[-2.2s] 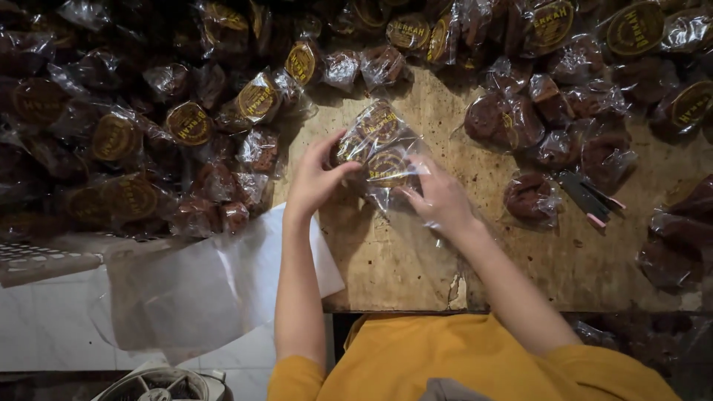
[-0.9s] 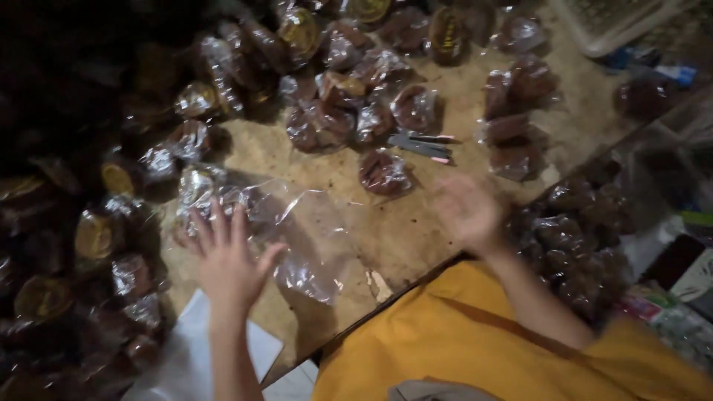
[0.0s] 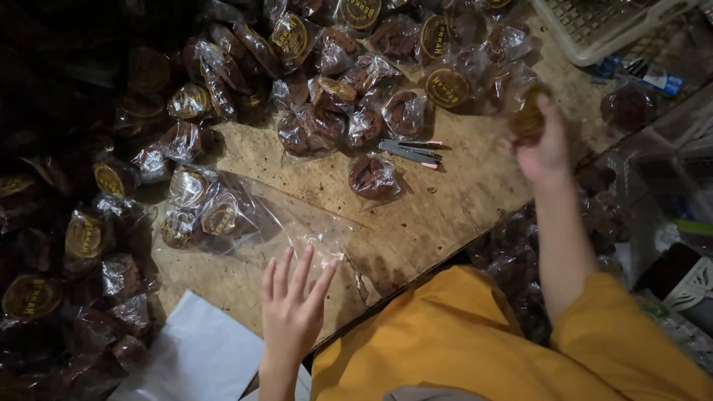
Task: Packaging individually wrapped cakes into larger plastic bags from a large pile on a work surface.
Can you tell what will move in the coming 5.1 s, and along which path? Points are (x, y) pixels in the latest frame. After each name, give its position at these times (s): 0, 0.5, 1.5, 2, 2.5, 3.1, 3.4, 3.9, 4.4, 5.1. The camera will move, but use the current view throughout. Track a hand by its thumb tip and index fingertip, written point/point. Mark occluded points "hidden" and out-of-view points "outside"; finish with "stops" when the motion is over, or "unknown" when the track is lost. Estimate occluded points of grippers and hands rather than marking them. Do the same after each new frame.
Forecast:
large clear plastic bag: (239, 217) (234, 226) (232, 236) (251, 225) (248, 219) (259, 226) (267, 218) (272, 217) (260, 226) (256, 232)
black and pink stapler: (412, 153) (412, 153) (412, 153) (412, 153) (412, 153) (412, 151) (499, 141) (505, 137) (510, 134) (510, 134)
wrapped brown cake: (373, 177) (357, 204) hidden hidden hidden hidden hidden hidden hidden hidden
wrapped brown cake: (528, 113) (361, 195) (307, 227) (308, 217) (279, 199) (285, 203) stops
wrapped brown cake: (448, 86) (448, 86) (448, 86) (448, 86) (448, 86) (448, 86) (448, 86) (431, 102) (444, 194) (448, 172)
left hand: (318, 281)/(332, 256) (309, 271)/(319, 284) (344, 271)/(337, 251) (324, 259)/(287, 215) (327, 254)/(282, 205) (342, 247)/(293, 205) (377, 261)/(357, 221) (356, 246)/(360, 236) (422, 228)/(406, 183) (369, 250)/(366, 243)
right hand: (533, 111)/(530, 104) (346, 215)/(359, 185) (295, 234)/(305, 194) (334, 254)/(340, 239) (328, 243)/(319, 214) (414, 166)/(421, 144) (501, 139)/(507, 134) (433, 94)/(440, 85) (449, 154)/(446, 176) (431, 192)/(444, 165)

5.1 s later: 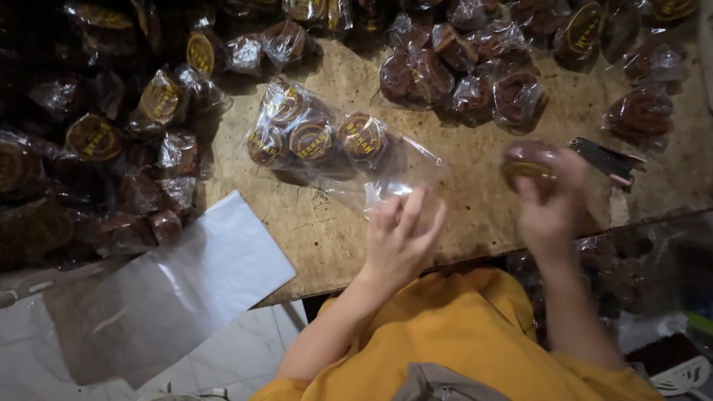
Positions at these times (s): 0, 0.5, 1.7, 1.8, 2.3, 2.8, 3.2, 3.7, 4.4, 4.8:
large clear plastic bag: (334, 150) (334, 155) (337, 163) (335, 163) (325, 149) (325, 145) (314, 144) (316, 145) (388, 166) (414, 179)
wrapped brown cake: (530, 169) (492, 193) (383, 197) (382, 194) (353, 183) (338, 182) (335, 180) (337, 170) hidden hidden
left hand: (435, 214)/(437, 205) (414, 202)/(423, 201) (413, 256)/(383, 240) (410, 244)/(370, 196) (419, 238)/(364, 179) (411, 226)/(348, 171) (404, 222)/(347, 171) (387, 224)/(354, 182) (367, 207)/(352, 149) (385, 225)/(377, 151)
right hand: (514, 181)/(548, 157) (511, 175)/(471, 163) (397, 211)/(406, 204) (399, 211)/(402, 203) (387, 207)/(385, 199) (370, 195)/(370, 190) (380, 170)/(381, 162) (414, 166)/(381, 163) (530, 170)/(544, 121) (448, 205)/(457, 124)

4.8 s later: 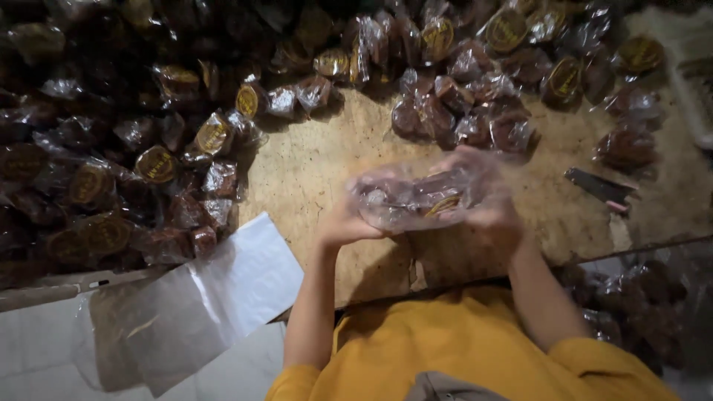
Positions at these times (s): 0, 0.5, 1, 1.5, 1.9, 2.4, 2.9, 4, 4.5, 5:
large clear plastic bag: (421, 197) (449, 205) (432, 211) (425, 159) (444, 155) (442, 160) (440, 163) (442, 167) (450, 168) (462, 185)
black and pink stapler: (602, 188) (602, 188) (602, 188) (602, 188) (602, 188) (602, 188) (602, 188) (602, 188) (594, 184) (492, 206)
left hand: (398, 238)/(390, 174) (436, 222)/(431, 204) (426, 153)/(430, 160) (424, 163)/(369, 86) (426, 147)/(435, 139) (441, 166)/(428, 144) (423, 163)/(432, 141) (426, 166)/(427, 144) (424, 183)/(427, 185) (459, 203)/(457, 204)
right hand: (453, 222)/(455, 152) (482, 163)/(508, 139) (448, 197)/(444, 185) (456, 144)/(440, 138) (434, 164)/(442, 161) (455, 148)/(491, 113) (449, 171)/(439, 144) (443, 170)/(447, 162) (565, 186)/(599, 172) (492, 196)/(485, 195)

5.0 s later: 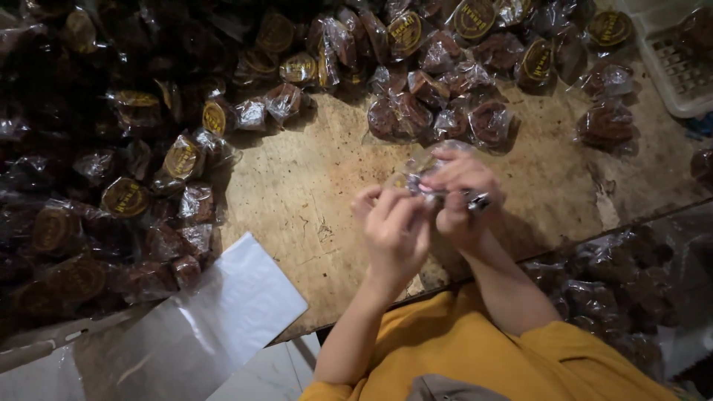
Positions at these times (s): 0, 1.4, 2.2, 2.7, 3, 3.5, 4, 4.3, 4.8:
large clear plastic bag: (429, 184) (609, 323) hidden hidden hidden hidden hidden hidden hidden
black and pink stapler: (462, 198) (506, 150) stops
large clear plastic bag: hidden hidden hidden hidden hidden (227, 299) (176, 301) (322, 207) (328, 175)
wrapped brown cake: (609, 28) (609, 28) (613, 29) (685, 60) (676, 43) (459, 181) (474, 169) (471, 193) (418, 218)
wrapped brown cake: (608, 80) (608, 80) (608, 80) (608, 80) (608, 80) (456, 198) (478, 181) (476, 202) (419, 227)
left hand: (429, 202)/(427, 203) (329, 274)/(287, 253) (272, 296)/(263, 310) (261, 307)/(250, 316) (290, 284)/(260, 278) (251, 290)/(233, 293) (188, 300)/(205, 317) (387, 219)/(384, 212) (388, 222)/(393, 202)
right hand: (458, 193)/(452, 191) (627, 311)/(611, 263) (613, 39)/(649, 12) (703, 73)/(712, 75) (676, 58)/(678, 61) (453, 203)/(464, 168) (471, 189)/(489, 153) (478, 202)/(476, 169) (437, 206)/(416, 213)

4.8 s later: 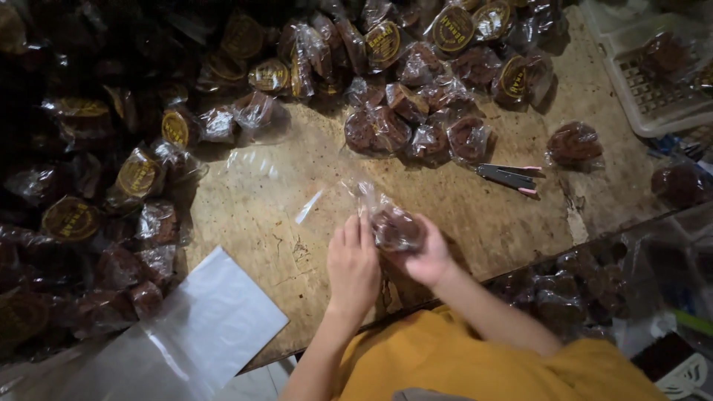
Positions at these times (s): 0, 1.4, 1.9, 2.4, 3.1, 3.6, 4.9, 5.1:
large clear plastic bag: (301, 189) (301, 207) (314, 208) (317, 204) (328, 201) stops
wrapped brown cake: (394, 228) (343, 221) (333, 220) (335, 218) (344, 226) stops
wrapped brown cake: hidden hidden (385, 107) (378, 151) (454, 211) (516, 190) (558, 217) (558, 217)
wrapped brown cake: hidden hidden hidden (386, 159) (429, 215) (439, 227) (423, 237) (430, 250)
left hand: (365, 235)/(370, 214) (369, 235)/(379, 222) (351, 227)/(347, 201) (361, 226)/(353, 197) (449, 232)/(418, 186) (440, 231)/(435, 212) (426, 218)/(413, 208) (436, 235)/(443, 238)
right hand: (412, 211)/(392, 218) (392, 193)/(387, 176) (387, 103)/(393, 93) (370, 168)/(385, 136) (448, 222)/(450, 193) (501, 189)/(516, 171) (420, 244)/(432, 247) (434, 239)/(436, 238)

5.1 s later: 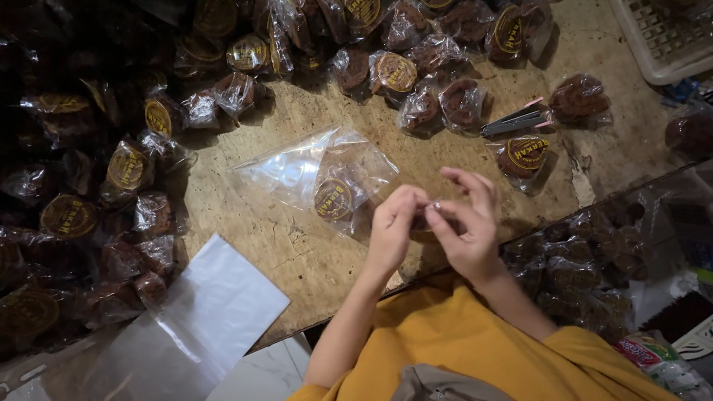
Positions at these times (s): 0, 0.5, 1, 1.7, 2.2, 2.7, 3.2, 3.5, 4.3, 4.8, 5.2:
black and pink stapler: (515, 120) (515, 120) (515, 120) (497, 132) (513, 159) (476, 179) (520, 101) stops
large clear plastic bag: (317, 176) (317, 176) (317, 176) (317, 176) (317, 176) (317, 176) (317, 176) (317, 176) (307, 175) (283, 169) (287, 170)
wrapped brown cake: (423, 219) (426, 213) (424, 217) (410, 200) (419, 194) (431, 212) (447, 195) (491, 108) (392, 197) (379, 179) (374, 185)
wrapped brown cake: (462, 104) (462, 104) (462, 104) (462, 104) (462, 104) (462, 104) (462, 104) (462, 104) (398, 218) (385, 200) (385, 212)
left hand: (429, 203)/(437, 207) (437, 216)/(408, 182) (436, 217)/(429, 199) (400, 195)/(398, 197) (427, 194)/(420, 194) (445, 203)/(438, 204) (431, 187)/(420, 179) (419, 214)/(396, 194) (362, 203)/(360, 178) (354, 177)/(342, 159) (344, 174)/(332, 159)
right hand: (426, 208)/(429, 206) (440, 204)/(450, 206) (436, 212)/(441, 207) (497, 131)/(502, 113) (555, 157)/(508, 138) (477, 161)/(454, 183) (477, 170)/(462, 140) (478, 104)/(484, 97) (380, 191)/(371, 174) (383, 169)/(374, 158) (381, 181)/(363, 157)

